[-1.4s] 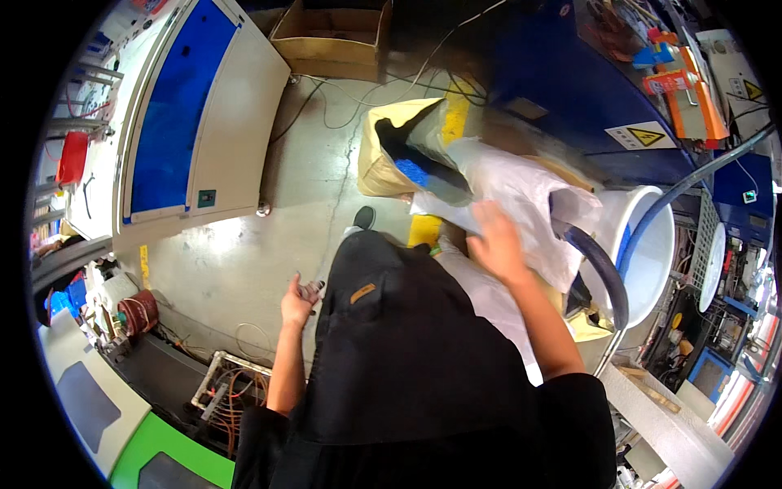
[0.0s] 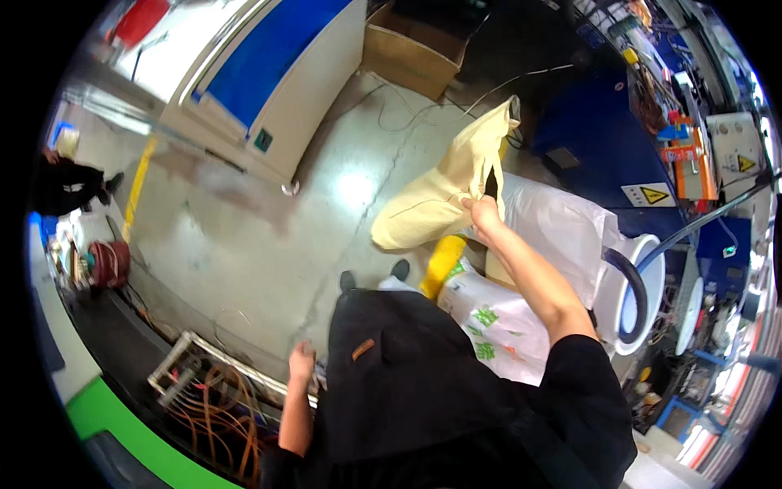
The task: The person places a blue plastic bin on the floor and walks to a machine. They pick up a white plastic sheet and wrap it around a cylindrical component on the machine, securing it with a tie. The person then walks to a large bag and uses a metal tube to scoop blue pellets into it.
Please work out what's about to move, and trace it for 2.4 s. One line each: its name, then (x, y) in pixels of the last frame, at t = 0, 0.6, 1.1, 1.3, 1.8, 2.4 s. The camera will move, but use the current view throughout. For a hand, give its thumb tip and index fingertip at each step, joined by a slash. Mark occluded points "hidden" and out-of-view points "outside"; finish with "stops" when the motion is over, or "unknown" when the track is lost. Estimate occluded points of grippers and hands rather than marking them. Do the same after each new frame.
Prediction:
tan paper sack: (446, 189) (393, 351) (475, 410) (518, 441) (560, 483) (633, 450)
left hand: (314, 348)/(306, 341) (344, 388)/(333, 357) (382, 386)/(384, 383) (424, 412)/(425, 411) (499, 447)/(499, 450) (570, 435)/(570, 435)
right hand: (462, 199)/(460, 199) (401, 393)/(408, 382) (467, 455)/(464, 445) (527, 479)/(530, 468) outside (649, 454)/(651, 454)

